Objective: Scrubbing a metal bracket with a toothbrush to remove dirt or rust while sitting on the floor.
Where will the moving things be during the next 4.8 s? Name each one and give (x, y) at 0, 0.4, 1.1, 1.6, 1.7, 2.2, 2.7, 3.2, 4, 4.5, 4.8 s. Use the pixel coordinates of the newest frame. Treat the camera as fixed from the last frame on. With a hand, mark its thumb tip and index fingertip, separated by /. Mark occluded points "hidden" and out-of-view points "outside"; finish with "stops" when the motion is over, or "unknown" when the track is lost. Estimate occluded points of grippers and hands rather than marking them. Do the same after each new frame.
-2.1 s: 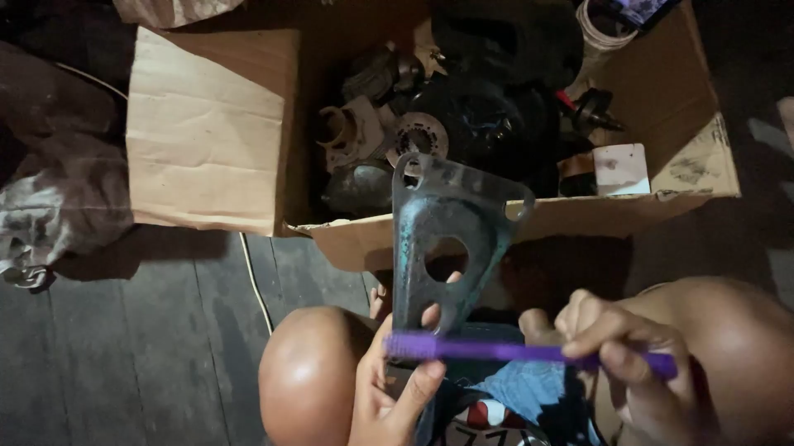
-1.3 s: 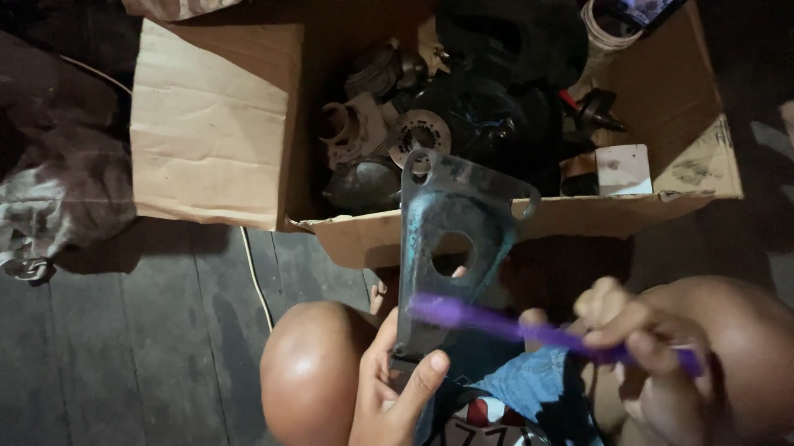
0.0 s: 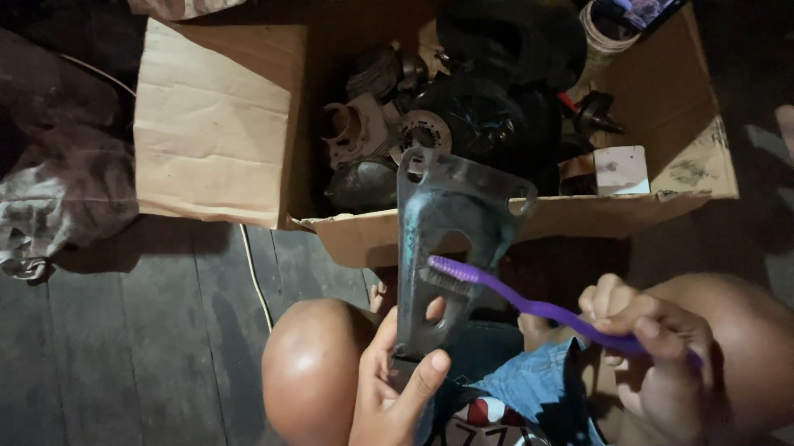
purple toothbrush: (561, 315) (558, 323) (559, 328) (546, 306) (543, 300) (543, 296) (543, 295) (542, 293) (544, 290) (565, 297) (569, 304)
left hand: (445, 360)/(445, 308) (444, 360)/(442, 307) (446, 356)/(442, 307) (447, 362)/(438, 301) (444, 361)/(437, 302) (445, 363)/(434, 302) (449, 369)/(441, 306) (450, 369)/(443, 309) (446, 371)/(442, 306) (451, 373)/(448, 309) (455, 373)/(451, 309)
right hand: (644, 329)/(609, 346) (635, 337)/(609, 366) (637, 340)/(609, 366) (631, 300)/(589, 332) (631, 293)/(588, 308) (632, 286)/(592, 317) (629, 284)/(599, 317) (634, 275)/(587, 307) (632, 283)/(586, 306) (649, 304)/(609, 329) (648, 309)/(604, 331)

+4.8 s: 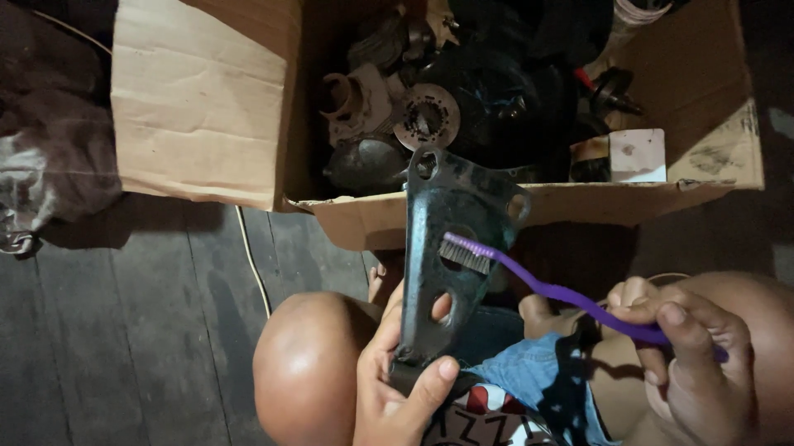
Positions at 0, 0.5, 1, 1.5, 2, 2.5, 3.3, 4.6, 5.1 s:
triangular dark metal bracket: (453, 243) (455, 244) (459, 249) (458, 254) (450, 262) (454, 261) (453, 247) (479, 255) (476, 252)
purple toothbrush: (579, 300) (579, 306) (577, 308) (577, 313) (568, 318) (558, 308) (557, 296) (561, 303) (562, 305)
left hand: (457, 372)/(455, 302) (457, 372)/(457, 310) (464, 382)/(459, 319) (466, 389)/(459, 327) (468, 398)/(443, 357) (463, 396)/(439, 361) (468, 370)/(450, 336) (419, 340)/(392, 268) (419, 339)/(383, 277)
right hand: (667, 310)/(616, 330) (674, 305)/(620, 327) (668, 306)/(617, 322) (669, 304)/(629, 338) (656, 299)/(639, 336) (627, 281)/(620, 316) (629, 272)/(607, 298) (636, 279)/(565, 273) (640, 284)/(594, 298)

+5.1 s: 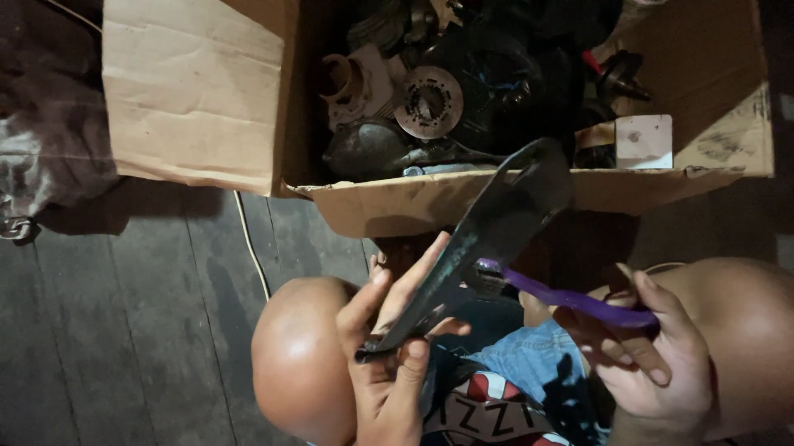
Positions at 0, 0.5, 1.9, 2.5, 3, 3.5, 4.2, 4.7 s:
triangular dark metal bracket: (478, 243) (474, 242) (487, 246) (514, 267) (474, 243) (447, 225) (450, 222) (450, 231)
purple toothbrush: (566, 299) (561, 294) (546, 285) (533, 283) (542, 290) (550, 291) (552, 284) (667, 363)
left hand: (419, 331)/(382, 267) (432, 338)/(424, 288) (438, 336)/(439, 284) (462, 337)/(475, 299) (412, 333)/(416, 285) (393, 321)/(376, 264) (392, 322)/(378, 262) (402, 324)/(395, 268)
right hand: (646, 277)/(599, 291) (649, 277)/(606, 300) (638, 280)/(610, 289) (620, 274)/(561, 263) (633, 268)/(584, 281) (644, 274)/(623, 307) (646, 269)/(624, 301) (735, 356)/(691, 366)

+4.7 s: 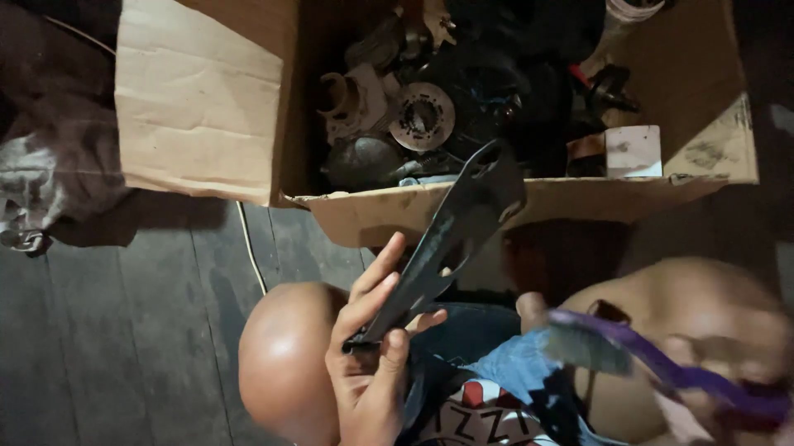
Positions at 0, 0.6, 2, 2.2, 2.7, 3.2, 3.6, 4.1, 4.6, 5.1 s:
triangular dark metal bracket: (447, 240) (541, 280) (522, 180) (514, 175) (488, 202) (497, 212) (501, 221) (508, 223) (512, 228) (535, 241)
purple toothbrush: (664, 369) outside outside outside (739, 256) (611, 307) (618, 315) (630, 308) (628, 310) (610, 302)
left hand: (401, 330)/(395, 275) (474, 366)/(448, 298) (470, 265)/(445, 206) (457, 266)/(429, 195) (443, 299)/(397, 235) (486, 289)/(398, 248) (487, 301)/(412, 244) (489, 308)/(428, 255) (491, 305)/(431, 267) (511, 321)/(470, 252)
right hand: (731, 363)/(688, 372) (713, 76)/(751, 59) outside outside outside (649, 379)/(696, 369) (764, 376)/(705, 363) (758, 350)/(704, 340) (756, 346)/(696, 341) (727, 339)/(672, 335)

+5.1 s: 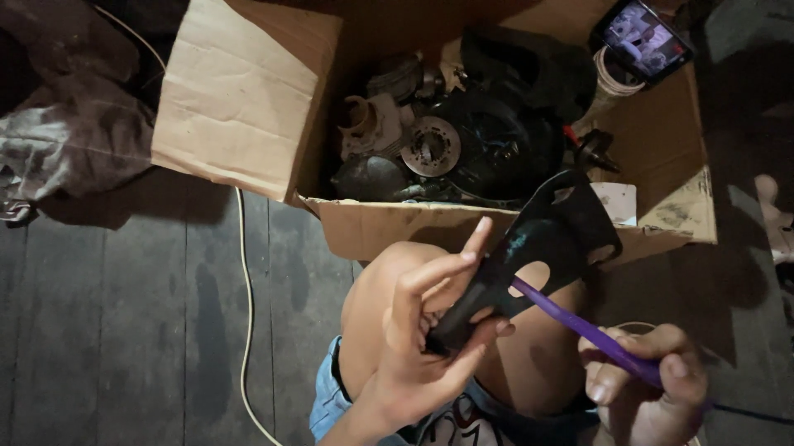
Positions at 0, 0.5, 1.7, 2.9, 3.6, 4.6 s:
triangular dark metal bracket: (526, 260) (511, 258) (504, 258) (514, 258) (515, 259) (549, 274)
purple toothbrush: (581, 326) (603, 322) (607, 332) (601, 335) (597, 333) (590, 327)
left hand: (499, 331)/(473, 264) (499, 328)/(457, 290) (490, 320)/(449, 296) (496, 326)/(465, 251) (494, 328)/(474, 250) (511, 333)/(503, 282)
right hand: (673, 361)/(631, 355) (717, 362)/(667, 357) (710, 355)/(660, 349) (722, 372)/(678, 364) (718, 376)/(671, 369) (708, 369)/(662, 359)

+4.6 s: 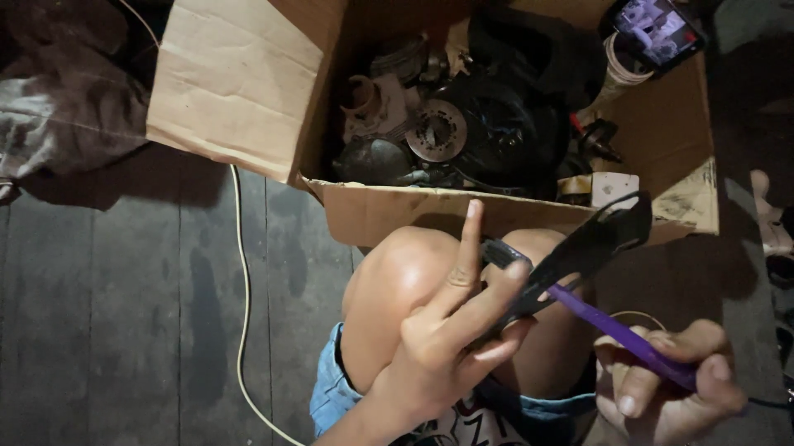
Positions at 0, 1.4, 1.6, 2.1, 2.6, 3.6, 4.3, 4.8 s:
triangular dark metal bracket: (564, 264) (556, 259) (556, 257) (498, 226) (516, 155) (486, 133) (490, 138) (507, 158)
purple toothbrush: (599, 320) (589, 329) (594, 330) (619, 341) (672, 288) (561, 274) (568, 215) (542, 262)
left hand: (521, 324)/(517, 271) (517, 324)/(496, 231) (519, 322)/(496, 228) (495, 281)/(467, 217) (489, 251)/(430, 156) (455, 249)/(417, 134) (475, 241)/(428, 145) (464, 220)/(427, 167)
right hand: (720, 364)/(673, 354) (683, 380)/(648, 356) (689, 385)/(652, 360) (729, 386)/(691, 367) (758, 402)/(747, 404) (651, 281)/(611, 266) (629, 246)/(597, 240) (715, 336)/(674, 258)

